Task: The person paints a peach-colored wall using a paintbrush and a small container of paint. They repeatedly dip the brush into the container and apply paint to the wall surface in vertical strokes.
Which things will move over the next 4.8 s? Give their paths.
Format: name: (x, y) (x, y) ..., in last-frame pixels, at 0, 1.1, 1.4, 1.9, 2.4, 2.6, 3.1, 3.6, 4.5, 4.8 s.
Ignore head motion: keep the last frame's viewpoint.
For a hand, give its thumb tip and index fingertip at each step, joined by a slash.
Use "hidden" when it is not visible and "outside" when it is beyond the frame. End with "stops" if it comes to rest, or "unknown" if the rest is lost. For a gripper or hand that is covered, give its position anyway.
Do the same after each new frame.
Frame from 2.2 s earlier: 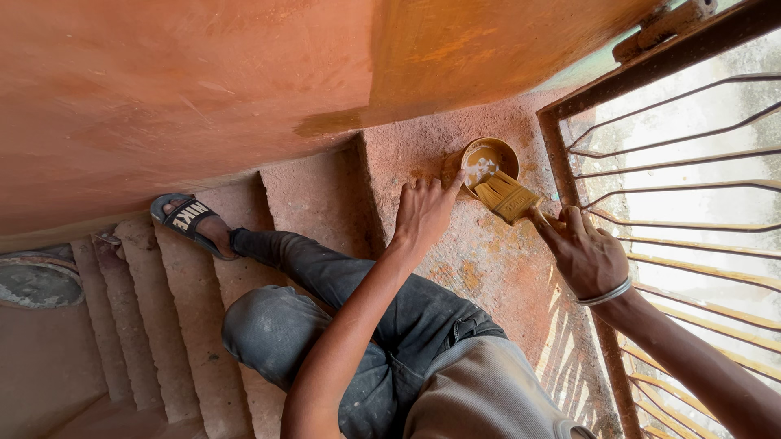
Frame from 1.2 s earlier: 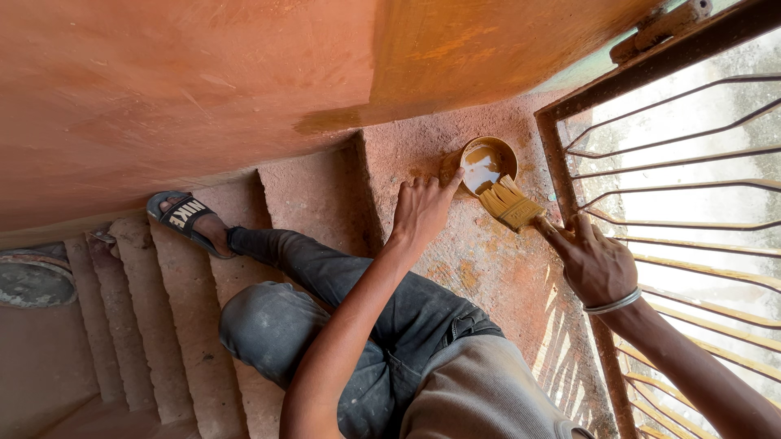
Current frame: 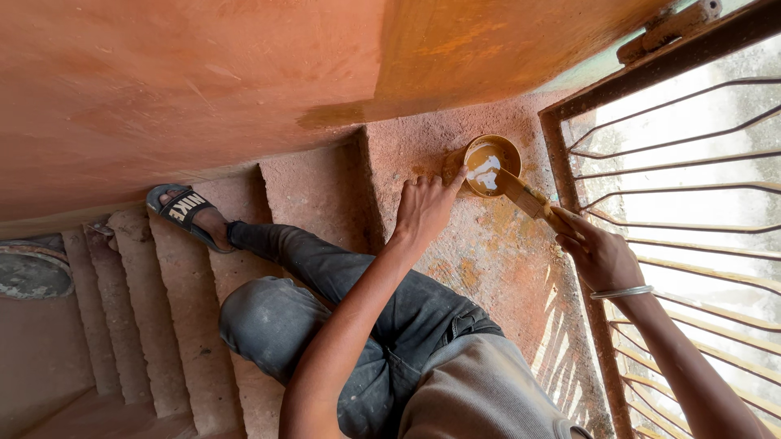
wide paint-covered paintbrush: (530, 201) (531, 220) (431, 175) (390, 130) (404, 61) (420, 45) (391, 144) (408, 74) (386, 111) (419, 64)
left hand: (437, 195)/(460, 167) (433, 193)/(461, 164) (363, 143)/(361, 106) (348, 125)/(339, 89) (346, 116)/(336, 80) (347, 110)/(340, 70) (352, 113)/(344, 69) (350, 115)/(340, 70) stops
right hand: (560, 238)/(559, 211) (562, 246)/(532, 260) (452, 208)/(431, 216) (406, 156)/(391, 168) (437, 118)/(409, 131) (449, 125)/(415, 129) (401, 163)/(387, 175) (439, 130)/(412, 140) (403, 142)/(389, 151) (439, 137)/(413, 141)

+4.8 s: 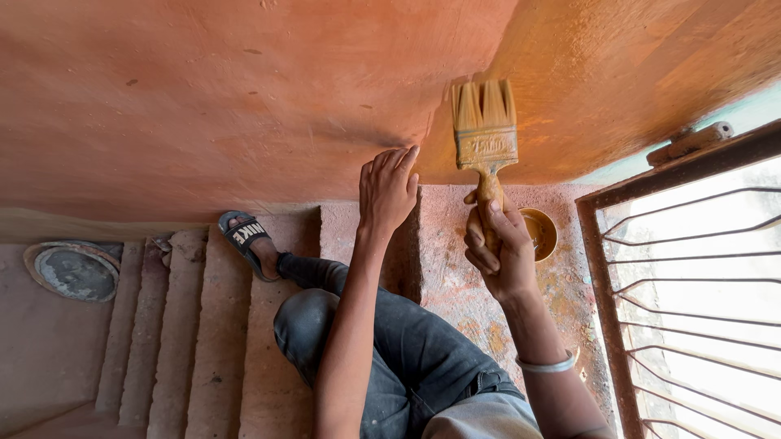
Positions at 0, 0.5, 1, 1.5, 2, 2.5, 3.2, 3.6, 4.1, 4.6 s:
wide paint-covered paintbrush: (487, 148) (436, 206) (489, 137) (451, 179) (470, 174) (492, 141) (466, 171) (480, 148) (487, 141) (457, 196)
left hand: (414, 175)/(412, 146) (417, 175)/(417, 146) (407, 167)/(416, 126) (412, 161)/(417, 111) (400, 160)/(416, 115) (412, 168)/(421, 123) (411, 166)/(419, 113) stops
right hand: (494, 202)/(472, 202) (439, 224)/(429, 233) (493, 198)/(475, 193) (458, 208)/(444, 217) (475, 212)/(459, 217) (502, 197)/(481, 193) (469, 206)/(455, 213) (483, 192)/(467, 193) (499, 193)/(477, 197) (466, 229)/(452, 233)

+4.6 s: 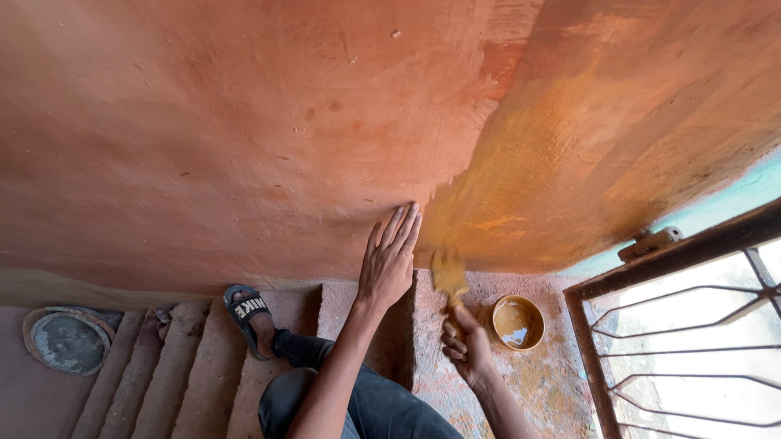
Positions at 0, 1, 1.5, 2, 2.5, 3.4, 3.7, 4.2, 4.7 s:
wide paint-covered paintbrush: (450, 279) (437, 288) (484, 222) (453, 258) (454, 253) (451, 261) (445, 264) (483, 220) (462, 255)
right hand: (458, 310)/(445, 313) (444, 307)/(431, 313) (488, 269)/(472, 266) (457, 287)/(443, 295) (453, 292)/(440, 291) (457, 295)/(444, 296) (451, 293)/(438, 298) (488, 265)/(470, 261) (471, 281)/(451, 289)

